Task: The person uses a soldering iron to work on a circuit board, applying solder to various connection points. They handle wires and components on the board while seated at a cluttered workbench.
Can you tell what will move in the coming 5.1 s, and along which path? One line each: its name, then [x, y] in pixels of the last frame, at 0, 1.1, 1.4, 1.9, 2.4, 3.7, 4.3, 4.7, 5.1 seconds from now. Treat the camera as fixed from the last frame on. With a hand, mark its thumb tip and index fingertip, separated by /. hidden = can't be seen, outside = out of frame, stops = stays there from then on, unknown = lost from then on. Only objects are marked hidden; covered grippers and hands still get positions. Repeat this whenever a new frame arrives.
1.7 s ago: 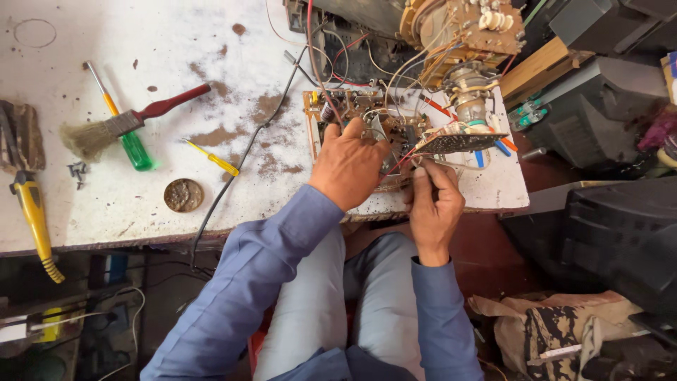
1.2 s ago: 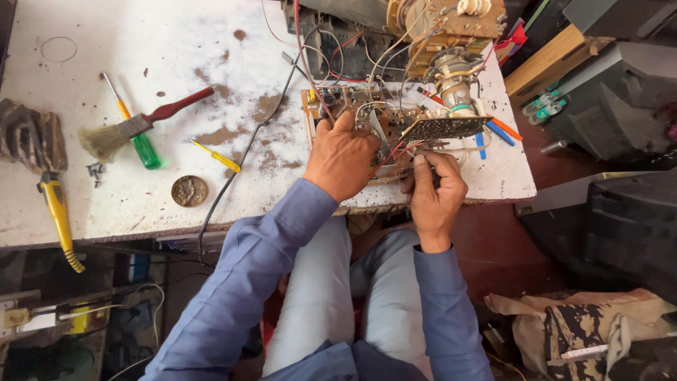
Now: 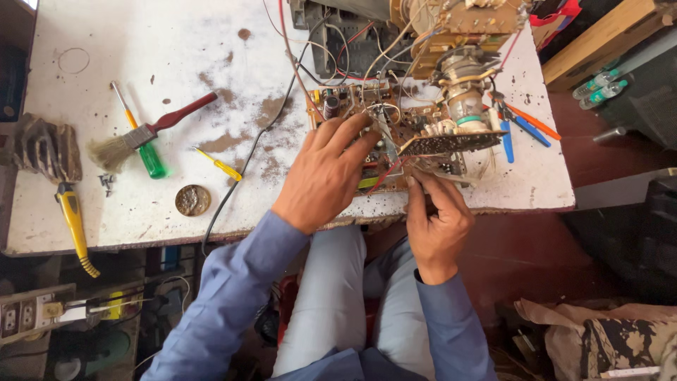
large brown circuit board: [386, 135] [375, 131] [375, 133] [383, 130] [383, 130] [368, 140] [375, 137] [373, 140] [378, 143]
left hand: [356, 164]/[373, 131] [349, 194]/[329, 148] [351, 194]/[330, 149] [361, 174]/[371, 153] [388, 156]/[392, 149] [346, 151]/[357, 124] [365, 124]/[354, 101] [372, 131]/[366, 101] [387, 118]/[371, 110]
right hand: [414, 181]/[417, 168] [407, 163]/[407, 165] [410, 164]/[411, 161] [409, 166]/[413, 156] [412, 167]/[410, 159] [408, 146]/[404, 150] [415, 150]/[412, 144] [410, 164]/[410, 157] [402, 164]/[402, 153]

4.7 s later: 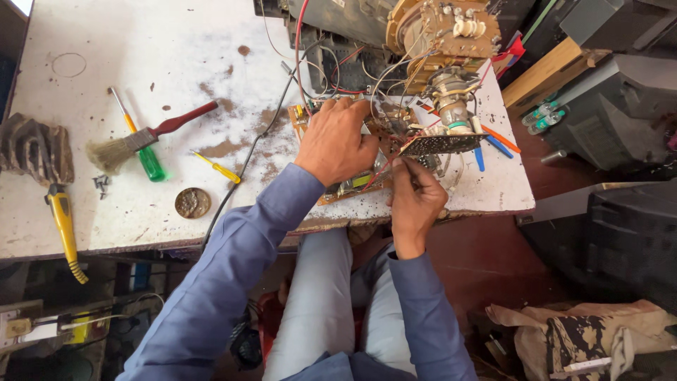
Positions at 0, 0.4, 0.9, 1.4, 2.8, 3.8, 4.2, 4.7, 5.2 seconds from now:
large brown circuit board: [368, 144] [372, 146] [367, 143] [358, 133] [354, 138] [371, 145] stops
left hand: [369, 135]/[364, 109] [382, 123]/[368, 117] [381, 125]/[374, 119] [365, 132]/[373, 125] [393, 129]/[367, 134] [402, 134]/[388, 139] [377, 143]/[394, 140] [379, 186]/[387, 158] [377, 183]/[379, 173]
right hand: [399, 165]/[398, 160] [392, 165]/[392, 156] [396, 161]/[392, 162] [390, 144]/[382, 148] [400, 168]/[408, 162] [392, 161]/[385, 156] [399, 171]/[404, 161] [388, 172]/[393, 164] [386, 189]/[381, 184]

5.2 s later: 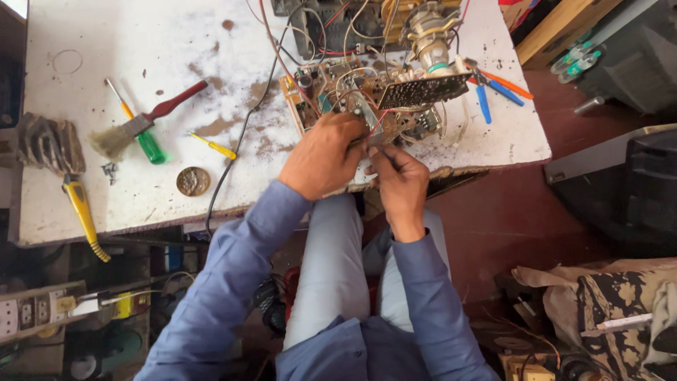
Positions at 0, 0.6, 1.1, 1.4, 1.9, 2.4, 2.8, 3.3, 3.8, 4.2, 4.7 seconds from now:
left hand: [360, 145]/[362, 135] [353, 150]/[365, 133] [352, 151]/[375, 144] [354, 149]/[383, 137] [369, 156]/[380, 149] [369, 141]/[376, 138] [368, 144]/[376, 139] [364, 143]/[376, 137] [368, 146]/[373, 138] [368, 152]/[377, 148] [365, 157]/[374, 145]
right hand: [376, 152]/[370, 148] [375, 152]/[371, 156] [387, 158]/[380, 148] [393, 162]/[387, 144] [399, 163]/[397, 148] [385, 161]/[388, 149] [370, 155]/[370, 145] [375, 155]/[374, 149] [379, 154]/[374, 151] [378, 154]/[373, 156] [380, 153]/[375, 161]

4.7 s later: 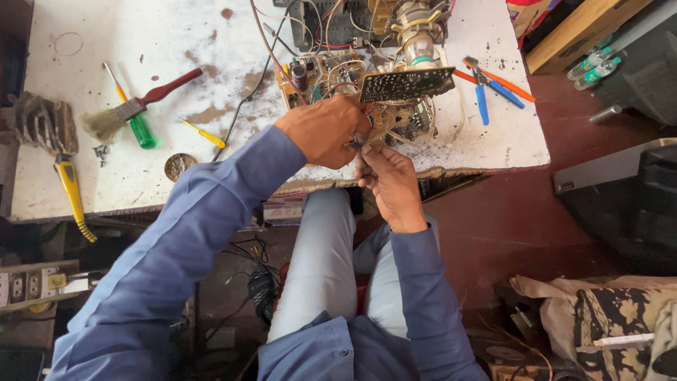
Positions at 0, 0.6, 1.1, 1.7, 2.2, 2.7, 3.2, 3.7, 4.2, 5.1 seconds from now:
small yellow screwdriver: [204, 133] [204, 133] [204, 133] [204, 133] [204, 133] [204, 133] [204, 133] [204, 133] [204, 133] [310, 226]
right hand: [369, 148]/[363, 157] [367, 158]/[372, 150] [362, 157]/[367, 147] [370, 151]/[367, 153] [366, 157]/[371, 149] [375, 151]/[366, 155] [362, 156]/[365, 148] [376, 150]/[374, 147] [328, 198]/[330, 195] [313, 233]/[315, 227]

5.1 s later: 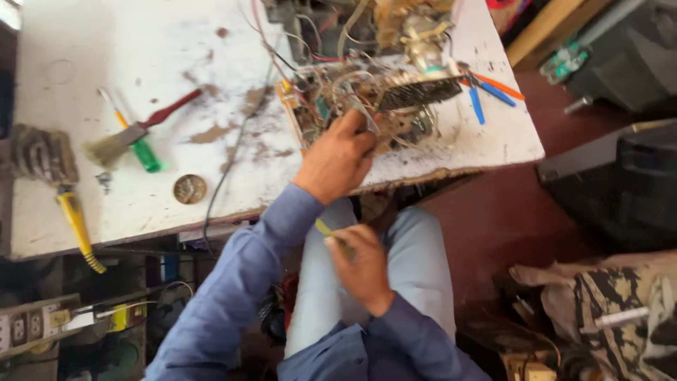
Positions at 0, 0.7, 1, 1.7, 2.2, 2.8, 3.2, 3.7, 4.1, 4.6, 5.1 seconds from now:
yellow soldering iron: [67, 201] [67, 201] [67, 201] [67, 201] [67, 201] [67, 201] [67, 201] [48, 225] [307, 242] [488, 252] [485, 249]
small yellow screwdriver: [327, 232] [372, 170] [376, 178] [373, 169] [378, 176] [360, 198] [293, 165] [209, 123] stops
left hand: [368, 155]/[373, 144] [370, 156]/[369, 147] [369, 157]/[369, 146] [369, 157]/[367, 146] [369, 157]/[368, 146] [368, 155]/[376, 142] [254, 184]/[244, 161] [82, 261]/[74, 274] [316, 286]/[302, 277] [367, 161]/[384, 139] [371, 168]/[368, 145]
right hand: [332, 238]/[335, 233] [373, 181]/[377, 183] [375, 189]/[379, 189] [376, 181]/[373, 185] [384, 184]/[371, 195] [367, 212]/[362, 212] [269, 192]/[275, 187] [200, 210]/[187, 190] [303, 270]/[303, 254] [493, 270]/[496, 259] [497, 267]/[496, 255]

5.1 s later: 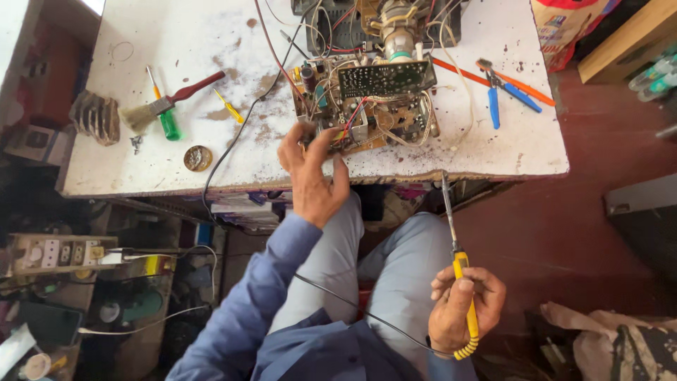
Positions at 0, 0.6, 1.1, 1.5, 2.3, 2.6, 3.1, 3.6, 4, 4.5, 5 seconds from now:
yellow soldering iron: [460, 260] [460, 255] [432, 174] [405, 144] [403, 139] [400, 141] [401, 148] [449, 224] [421, 225] [400, 215] [397, 212]
left hand: [344, 156]/[340, 132] [349, 123]/[345, 118] [338, 113]/[342, 105] [335, 125]/[358, 120] [340, 126]/[354, 125] [357, 135]/[347, 129] [355, 135]/[346, 128] [359, 135]/[343, 132] [359, 138]/[346, 127] [358, 138]/[349, 125] [358, 139]/[351, 124]
right hand: [467, 282]/[472, 270] [469, 277]/[474, 257] [377, 178]/[406, 177] [353, 144]/[374, 142] [359, 148]/[379, 144] [357, 149]/[377, 146] [362, 156]/[379, 152] [468, 244]/[457, 212] [435, 241]/[430, 221] [416, 215]/[409, 216] [413, 210]/[406, 216]

